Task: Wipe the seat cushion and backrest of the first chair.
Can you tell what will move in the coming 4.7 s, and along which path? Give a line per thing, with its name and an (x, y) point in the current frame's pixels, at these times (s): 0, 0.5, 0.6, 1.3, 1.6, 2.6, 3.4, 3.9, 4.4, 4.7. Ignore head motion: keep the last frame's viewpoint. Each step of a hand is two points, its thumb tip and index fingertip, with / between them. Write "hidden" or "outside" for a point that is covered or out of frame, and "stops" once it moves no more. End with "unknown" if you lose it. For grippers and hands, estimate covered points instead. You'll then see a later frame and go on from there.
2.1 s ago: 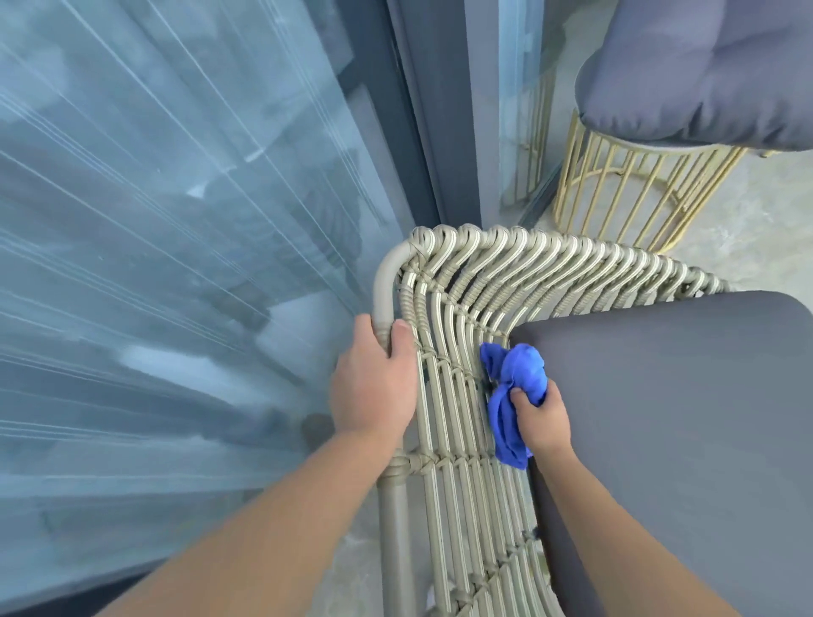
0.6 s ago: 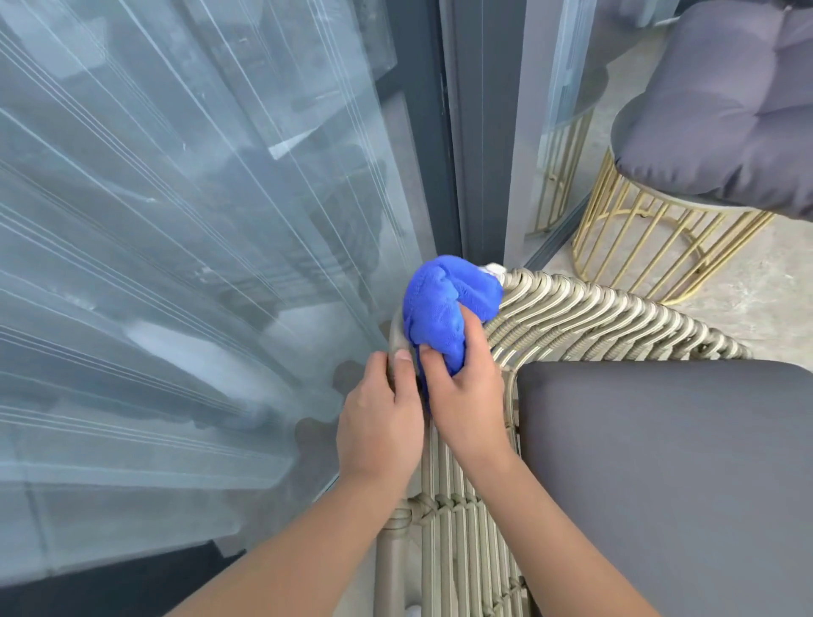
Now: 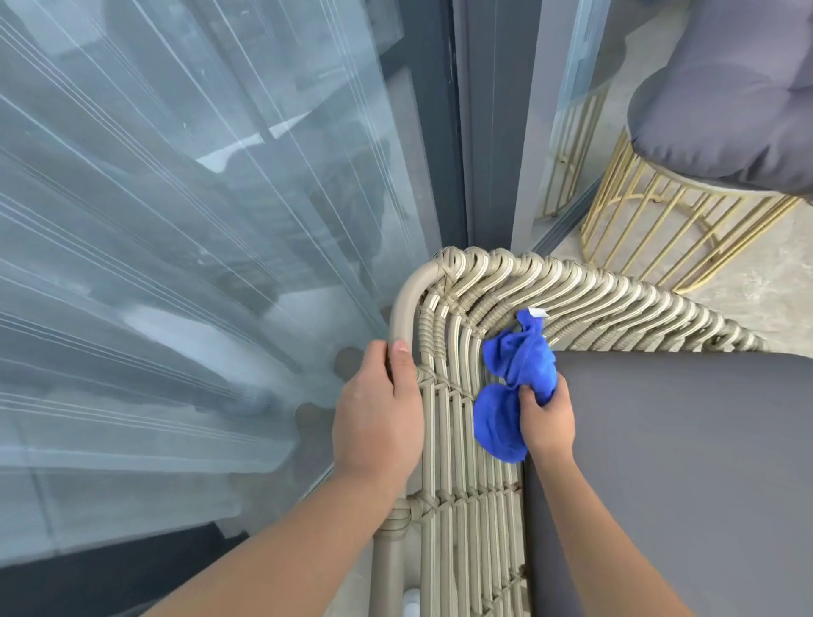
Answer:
blue cleaning cloth: (513, 382) (506, 419) (505, 414) (455, 393) (465, 412) (497, 401) (507, 433) (486, 414) (481, 419) (467, 429)
right hand: (527, 388)/(531, 375) (503, 428)/(508, 415) (501, 426)/(507, 408) (445, 426)/(456, 377) (469, 417)/(464, 390) (498, 410)/(520, 398) (504, 440)/(516, 431) (478, 428)/(492, 406) (541, 384)/(482, 421) (438, 442)/(459, 387)

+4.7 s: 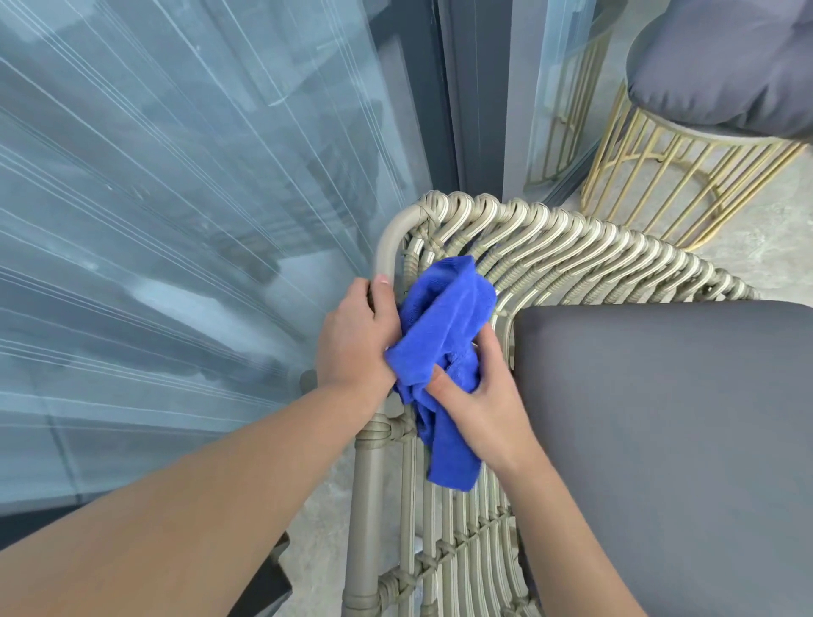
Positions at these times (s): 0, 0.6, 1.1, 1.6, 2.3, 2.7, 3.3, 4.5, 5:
blue cleaning cloth: (445, 354) (481, 364) (507, 437) (505, 451) (439, 497) (436, 541) (436, 488) (491, 486) (439, 500)
left hand: (378, 272)/(385, 310) (383, 269)/(391, 308) (376, 272)/(389, 307) (377, 273)/(390, 307) (384, 347)/(379, 339) (375, 433)/(379, 448) (375, 428)/(380, 471) stops
right hand: (417, 365)/(438, 318) (480, 350)/(488, 334) (488, 444)/(499, 439) (498, 462)/(501, 454) (421, 508)/(423, 480) (421, 486)/(430, 465) (433, 476)/(443, 464) (489, 485)/(487, 478) (422, 491)/(425, 480)

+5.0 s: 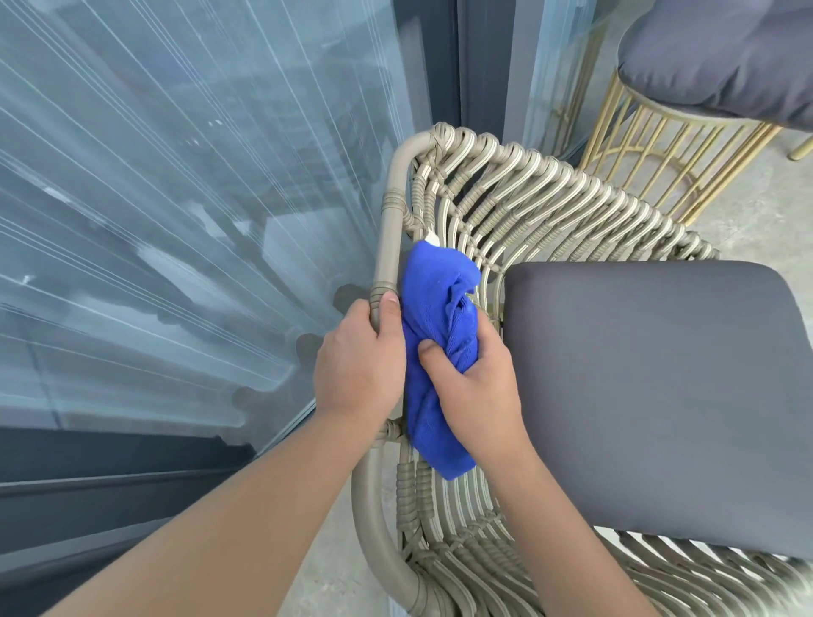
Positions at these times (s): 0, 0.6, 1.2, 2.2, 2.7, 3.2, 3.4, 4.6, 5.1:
blue cleaning cloth: (440, 346) (427, 375) (450, 426) (501, 492) (470, 475) (422, 452) (476, 442) (468, 488) (456, 486)
right hand: (425, 342)/(429, 327) (410, 324)/(417, 277) (442, 413)/(435, 382) (480, 468)/(485, 478) (457, 447)/(466, 452) (402, 455)/(408, 425) (465, 411)/(467, 384) (455, 450)/(473, 477) (445, 460)/(454, 461)

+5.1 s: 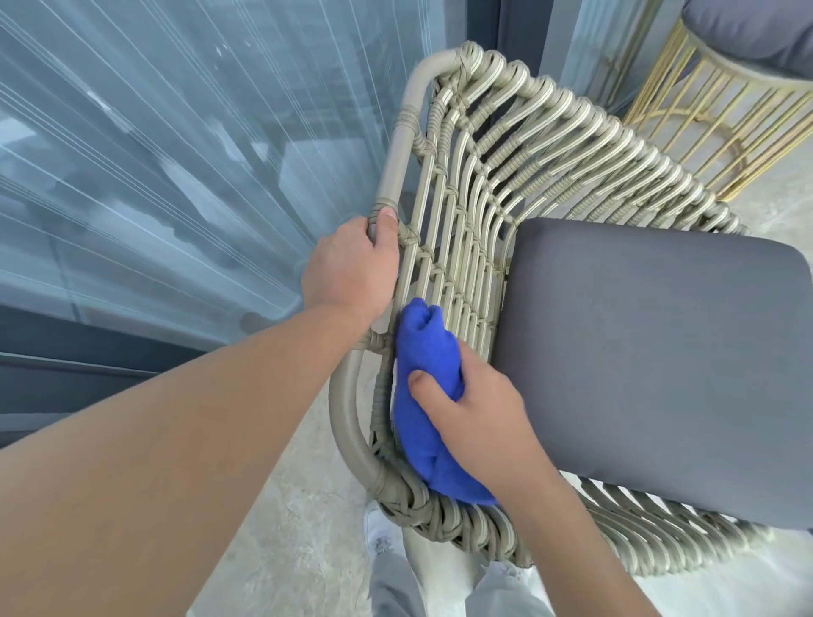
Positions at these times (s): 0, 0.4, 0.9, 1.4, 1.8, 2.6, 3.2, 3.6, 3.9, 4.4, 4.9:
blue cleaning cloth: (427, 394) (502, 452) (515, 435) (458, 430) (410, 435) (422, 453) (347, 427) (353, 424) (450, 462) (429, 454) (357, 433)
left hand: (385, 204)/(380, 254) (387, 207)/(385, 251) (381, 299)/(371, 317) (326, 350)/(331, 376) (273, 333)/(278, 360) (274, 334)/(269, 370) (271, 336)/(260, 376) (270, 335)/(270, 369) (272, 333)/(271, 368) (272, 335)/(268, 369) (271, 334)/(265, 373)
right hand: (420, 371)/(428, 374) (508, 445)/(517, 461) (526, 441)/(532, 452) (467, 436)/(472, 446) (425, 421)/(424, 428) (415, 455)/(422, 466) (339, 440)/(350, 447) (360, 429)/(353, 422) (445, 469)/(453, 468) (425, 470)/(437, 478) (350, 437)/(367, 445)

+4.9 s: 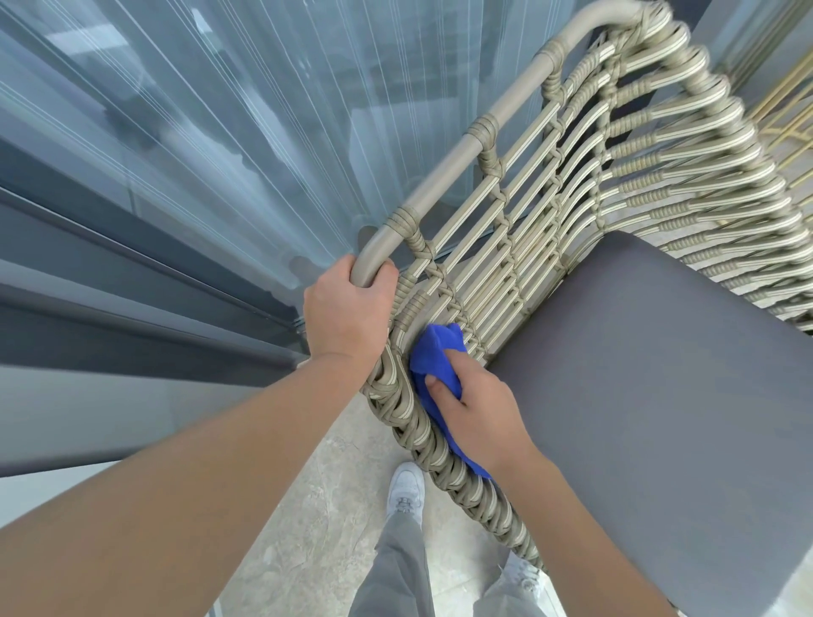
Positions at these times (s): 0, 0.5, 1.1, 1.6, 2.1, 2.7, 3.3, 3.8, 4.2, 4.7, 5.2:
blue cleaning cloth: (440, 375) (454, 363) (474, 414) (441, 369) (477, 390) (560, 496) (581, 517) (547, 487) (494, 447) (517, 450) (577, 509)
left hand: (387, 257)/(374, 294) (387, 259)/(376, 293) (386, 258)/(374, 292) (387, 258)/(378, 292) (386, 258)/(376, 289) (400, 274)/(379, 285) (463, 440)/(451, 435) (455, 441)/(452, 439) (453, 437)/(443, 427) (453, 435)/(444, 432) (452, 437)/(448, 435)
right hand: (432, 378)/(447, 389) (462, 375)/(454, 364) (468, 422)/(481, 436) (438, 386)/(454, 400) (488, 394)/(486, 402) (561, 502)/(568, 495) (604, 545)/(597, 534) (563, 500)/(557, 493) (498, 444)/(491, 433) (538, 457)/(523, 434) (603, 542)/(585, 527)

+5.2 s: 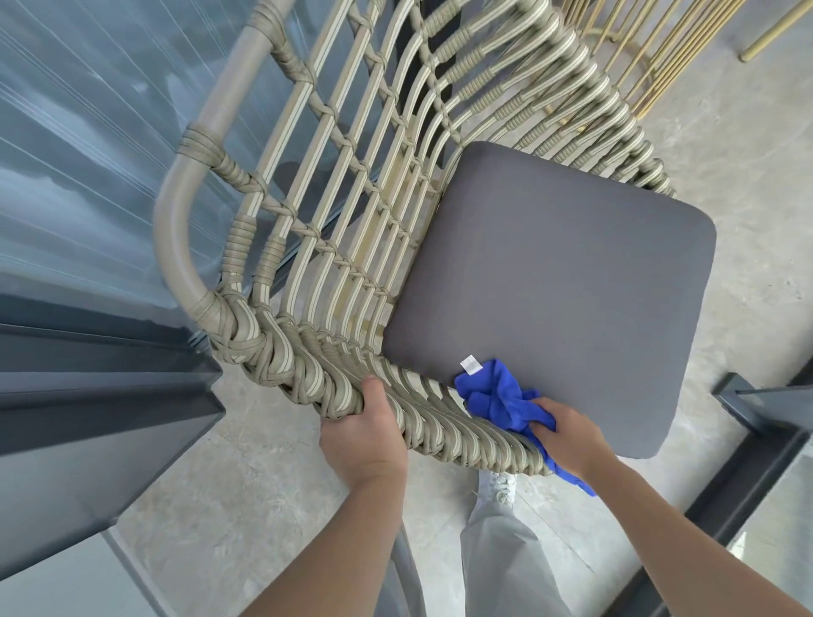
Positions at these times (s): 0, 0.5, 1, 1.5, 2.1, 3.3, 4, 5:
blue cleaning cloth: (508, 405) (407, 371) (429, 357) (506, 403) (366, 347) hidden hidden hidden
right hand: (537, 423)/(519, 417) (414, 391)/(396, 382) (448, 360)/(426, 352) (521, 417)/(510, 419) (367, 354)/(359, 359) unknown

